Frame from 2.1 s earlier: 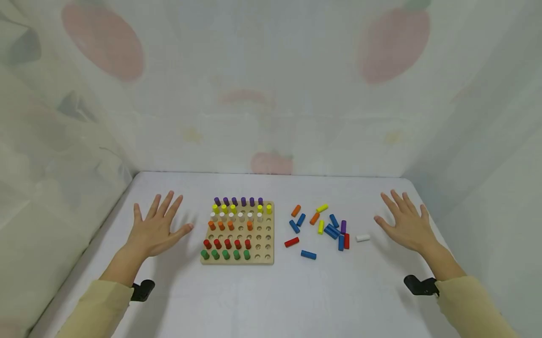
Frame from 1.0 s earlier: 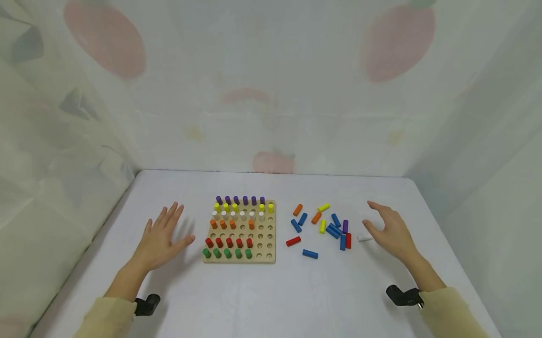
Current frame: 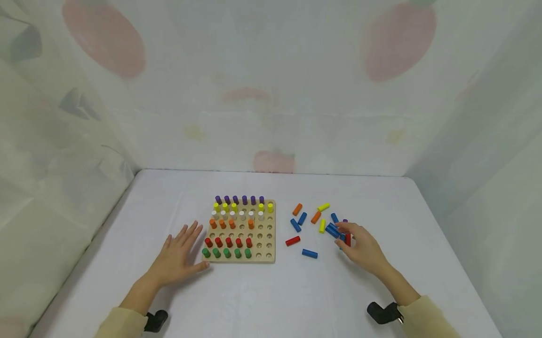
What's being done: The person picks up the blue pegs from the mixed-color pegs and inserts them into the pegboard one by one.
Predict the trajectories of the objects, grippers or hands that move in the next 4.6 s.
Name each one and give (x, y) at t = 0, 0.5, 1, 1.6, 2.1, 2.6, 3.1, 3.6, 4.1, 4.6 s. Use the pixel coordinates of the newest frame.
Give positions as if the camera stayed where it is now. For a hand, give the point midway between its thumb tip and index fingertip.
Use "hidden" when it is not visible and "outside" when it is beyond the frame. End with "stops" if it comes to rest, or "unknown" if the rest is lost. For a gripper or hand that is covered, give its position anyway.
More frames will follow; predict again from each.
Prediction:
blue wooden peg: (309, 253) (309, 253) (309, 253) (309, 253) (310, 253) (309, 252) (310, 247) (308, 238) (301, 232) (290, 227)
right hand: (331, 235) (318, 247) (310, 254) (307, 257) (306, 257) (306, 257) (307, 250) (304, 241) (296, 234) (285, 227)

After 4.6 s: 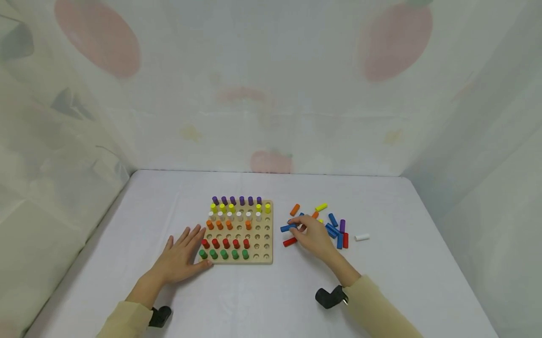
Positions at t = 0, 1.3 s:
blue wooden peg: (288, 227) (252, 219)
right hand: (283, 228) (248, 216)

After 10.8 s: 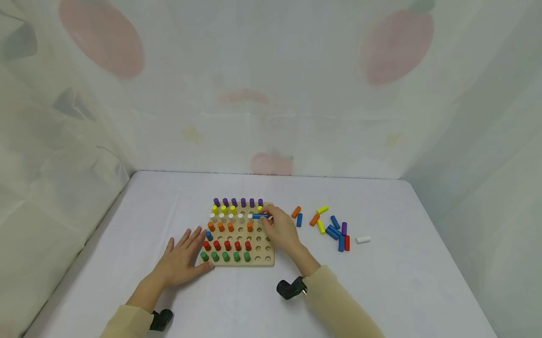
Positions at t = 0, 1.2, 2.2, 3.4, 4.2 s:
blue wooden peg: (260, 216) (230, 225) (222, 232) (219, 235) (219, 236)
right hand: (254, 216) (224, 223) (214, 230) (210, 234) (219, 223)

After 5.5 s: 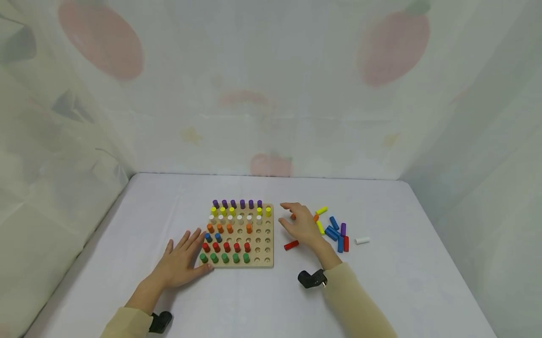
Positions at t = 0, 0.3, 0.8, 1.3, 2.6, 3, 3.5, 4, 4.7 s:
blue wooden peg: hidden (299, 219) (299, 219) (299, 221) (299, 219) (298, 214) (293, 211) (281, 213) (272, 211)
right hand: (274, 213) (285, 213) (292, 217) (293, 220) (293, 220) (290, 215) (286, 213) (274, 213) (265, 210)

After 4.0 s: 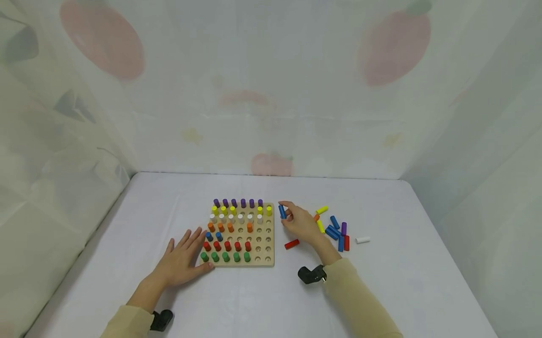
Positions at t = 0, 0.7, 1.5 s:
blue wooden peg: (282, 212) (272, 210) (256, 213)
right hand: (275, 212) (265, 209) (252, 213)

